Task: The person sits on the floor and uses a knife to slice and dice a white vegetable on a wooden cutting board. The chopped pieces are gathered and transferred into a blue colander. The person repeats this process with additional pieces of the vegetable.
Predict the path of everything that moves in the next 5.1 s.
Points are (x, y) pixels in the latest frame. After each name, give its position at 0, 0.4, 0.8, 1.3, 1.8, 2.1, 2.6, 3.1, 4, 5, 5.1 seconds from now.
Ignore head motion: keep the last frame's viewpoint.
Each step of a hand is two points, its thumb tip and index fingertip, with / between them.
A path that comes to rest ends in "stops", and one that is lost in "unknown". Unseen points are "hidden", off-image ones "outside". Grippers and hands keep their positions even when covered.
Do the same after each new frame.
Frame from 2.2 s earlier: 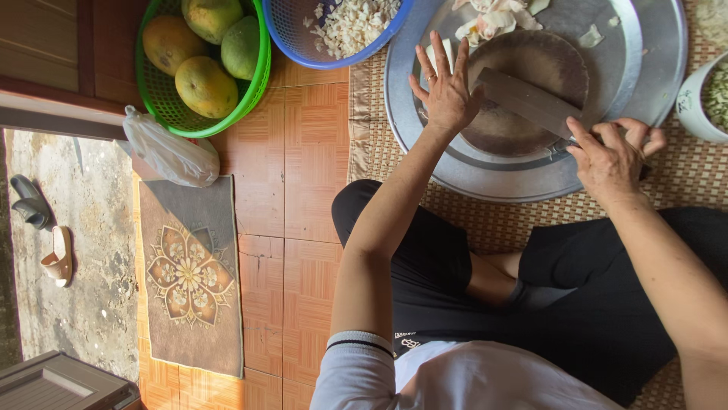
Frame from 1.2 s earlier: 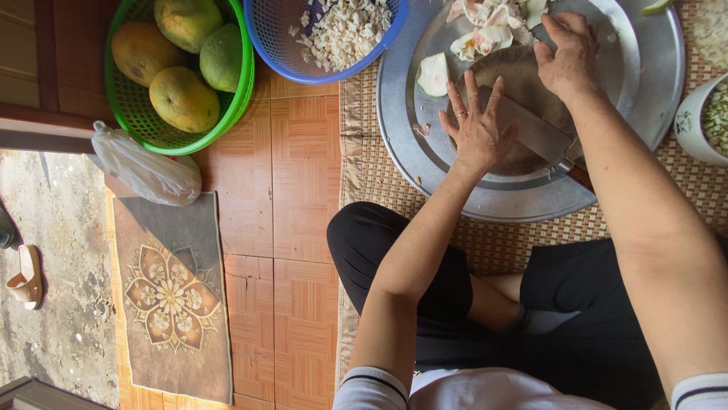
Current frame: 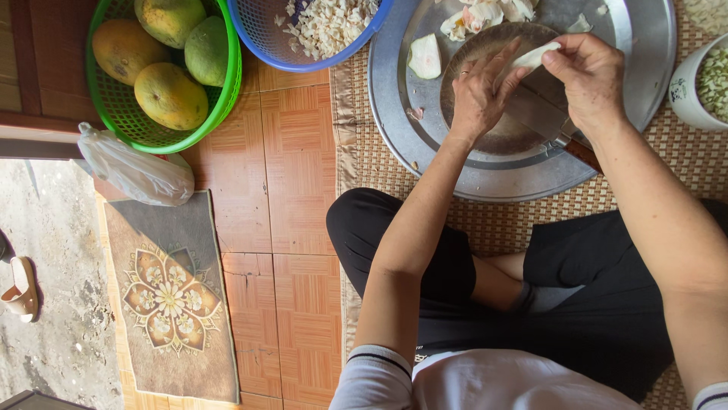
kitchen knife with wooden handle: (546, 123) (540, 112) (534, 105) (508, 118) (489, 116) (461, 77) (506, 133) (456, 82) (484, 108) stops
white vegetable piece: (535, 55) (487, 80) (469, 85) (471, 92) (469, 88) (467, 80) (469, 91) (461, 82) (473, 89) stops
left hand: (522, 73)/(514, 45) (486, 78)/(478, 72) (467, 85)/(464, 79) (477, 101)/(467, 77) (473, 119)/(470, 96) (471, 115)/(465, 91) (475, 109)/(466, 92) (469, 120)/(466, 100) (471, 107)/(469, 101) stops
right hand: (546, 54)/(550, 46) (553, 154)/(562, 102) (558, 144)/(553, 106) (526, 175)/(528, 134) (520, 173)/(502, 129) (493, 137)/(475, 92) (537, 187)/(523, 144) (492, 144)/(472, 98) (518, 165)/(497, 122) (519, 169)/(501, 125) (519, 171)/(502, 127)

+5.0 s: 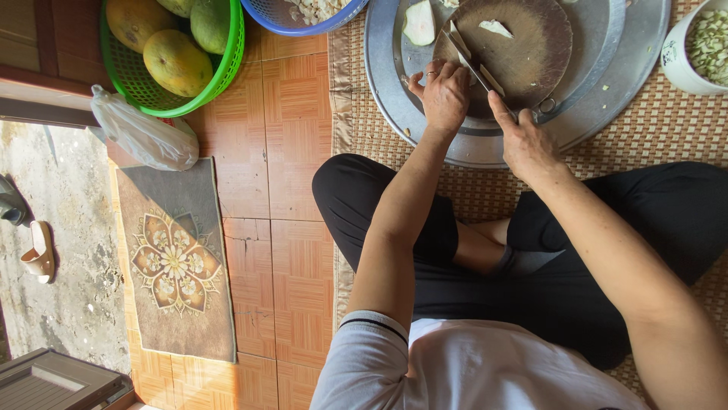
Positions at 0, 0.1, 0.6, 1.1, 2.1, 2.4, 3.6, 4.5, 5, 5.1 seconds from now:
kitchen knife with wooden handle: (481, 79) (480, 81) (497, 104) (468, 75) (508, 88) (563, 54) (549, 59) (494, 96) (475, 100) (476, 94)
white vegetable piece: (464, 50) (464, 51) (469, 63) (469, 61) (475, 39) (507, 53) stops
white vegetable piece: hidden hidden hidden hidden hidden outside (466, 6) (462, 73) (462, 61) (461, 60)
left hand: (465, 74)/(465, 72) (464, 74)/(466, 71) (465, 73)/(465, 72) (461, 79)/(460, 77) (473, 40)/(471, 21) outside outside (463, 81)/(455, 61) (465, 85)/(466, 70) (466, 85)/(466, 70)
right hand: (513, 141)/(495, 95) (513, 143)/(496, 97) (524, 165)/(515, 121) (495, 139)/(482, 90) (519, 135)/(531, 92) (548, 107)/(589, 68) (541, 112)/(563, 76) (523, 142)/(509, 116) (504, 156)/(486, 119) (503, 152)/(487, 114)

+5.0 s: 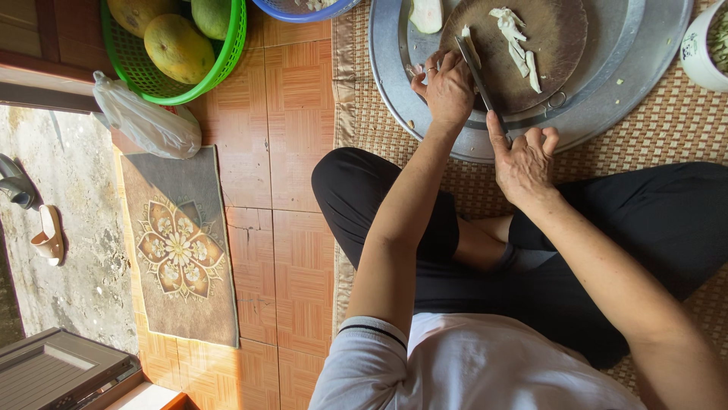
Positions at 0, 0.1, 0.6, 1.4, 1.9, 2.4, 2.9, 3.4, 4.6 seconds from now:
kitchen knife with wooden handle: (482, 91) (483, 85) (467, 41) (500, 88) (466, 40) (527, 74) (493, 91) (481, 63) (487, 69)
right hand: (510, 150)/(493, 111) (509, 146)/(494, 107) (490, 100)/(478, 59) (527, 146)/(514, 110) (497, 100)/(484, 60) (533, 136)/(530, 100) (521, 145)/(507, 109) (504, 119)/(495, 82) (507, 127)/(499, 88)

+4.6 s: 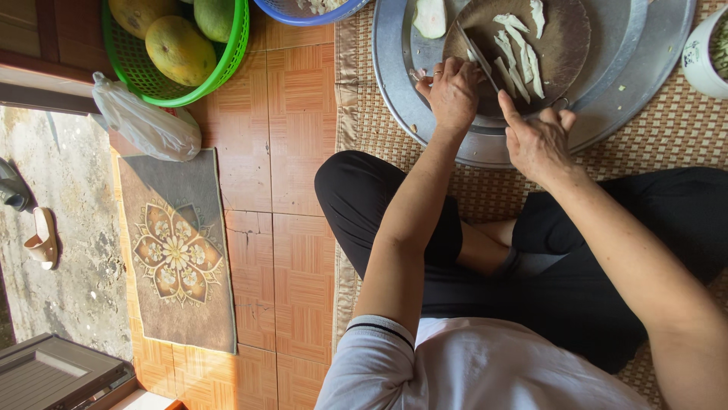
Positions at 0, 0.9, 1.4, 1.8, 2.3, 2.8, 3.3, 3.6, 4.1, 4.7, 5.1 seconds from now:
kitchen knife with wooden handle: (489, 74) (594, 56) (599, 62) (599, 62) (599, 62) (599, 62) (599, 62) (599, 62) (590, 62) (522, 76) (513, 87)
bunch of white vegetable strips: (519, 57) (519, 57) (514, 63) (496, 70) (482, 48) (483, 43) (488, 55) (503, 47) (498, 53) (493, 50) (495, 45)
left hand: (473, 73)/(473, 63) (489, 62)/(461, 60) (493, 67)/(487, 67) (509, 71)/(489, 65) (481, 59)/(475, 42) (487, 53)/(480, 29) (500, 61)/(486, 36) (501, 55)/(509, 17) (506, 60)/(500, 21) (496, 53)/(504, 26) (490, 49)/(498, 32)
right hand: (509, 132)/(501, 93) (591, 113)/(589, 79) (537, 95)/(563, 65) (491, 92)/(498, 84) (530, 36)/(550, 15) (505, 31)/(522, 16) (499, 74)/(502, 49) (518, 74)/(524, 48) (573, 105)/(603, 56) (538, 132)/(536, 83) (531, 149)/(523, 104)

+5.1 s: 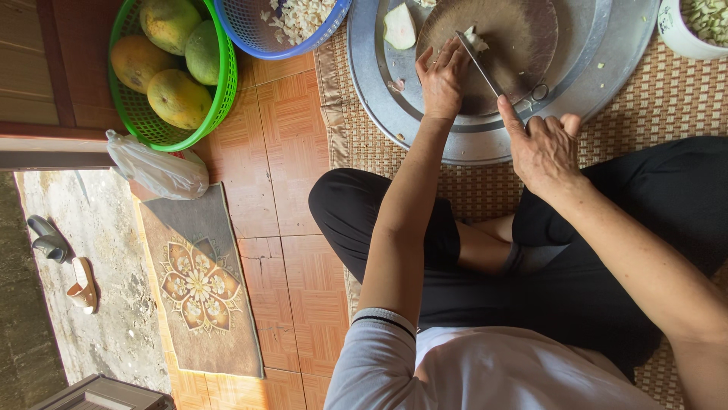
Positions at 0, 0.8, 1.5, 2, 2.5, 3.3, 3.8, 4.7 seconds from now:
kitchen knife with wooden handle: (491, 82) (470, 43) (472, 54) (479, 65) (489, 79) (498, 80) (473, 72) (496, 77)
bunch of white vegetable strips: (466, 46) (463, 51) (462, 50) (461, 48) (458, 50) stops
left hand: (465, 49)/(470, 32) (466, 56)/(467, 38) (462, 57)/(463, 47) (464, 55)/(464, 42) (464, 51)/(461, 47) (455, 53)/(455, 47) (454, 62)/(454, 55) (457, 50)/(449, 44)
right hand: (522, 139)/(505, 97) (503, 99)/(487, 57) (509, 110)/(488, 67) (516, 117)/(493, 74) (520, 126)/(502, 86) (530, 136)/(513, 92) (512, 119)/(488, 80) (522, 132)/(509, 91)

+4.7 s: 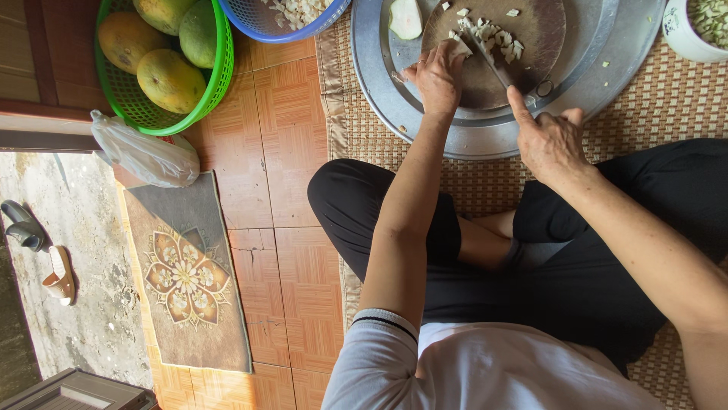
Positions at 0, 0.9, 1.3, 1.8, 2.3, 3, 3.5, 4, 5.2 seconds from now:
kitchen knife with wooden handle: (500, 73) (463, 60) (484, 84) (444, 49) (506, 68) (456, 55) (501, 80) (466, 68) (483, 83)
bunch of white vegetable strips: (458, 49) (451, 53) (454, 51) (444, 55) (459, 51) (450, 58) (456, 58) (452, 62) (454, 56)
left hand: (462, 44)/(454, 38) (453, 63)/(452, 53) (454, 55)/(449, 52) (451, 65)/(448, 62) (463, 50)/(457, 46) (454, 65)/(453, 61) (454, 57)/(453, 54) (448, 67)/(450, 65) (454, 58)/(447, 57)
right hand: (523, 129)/(512, 88) (498, 110)/(477, 72) (519, 132)/(501, 93) (482, 94)/(458, 60) (525, 123)/(517, 80) (499, 101)/(469, 69) (527, 134)/(511, 94) (508, 111)/(482, 81) (511, 129)/(498, 90)

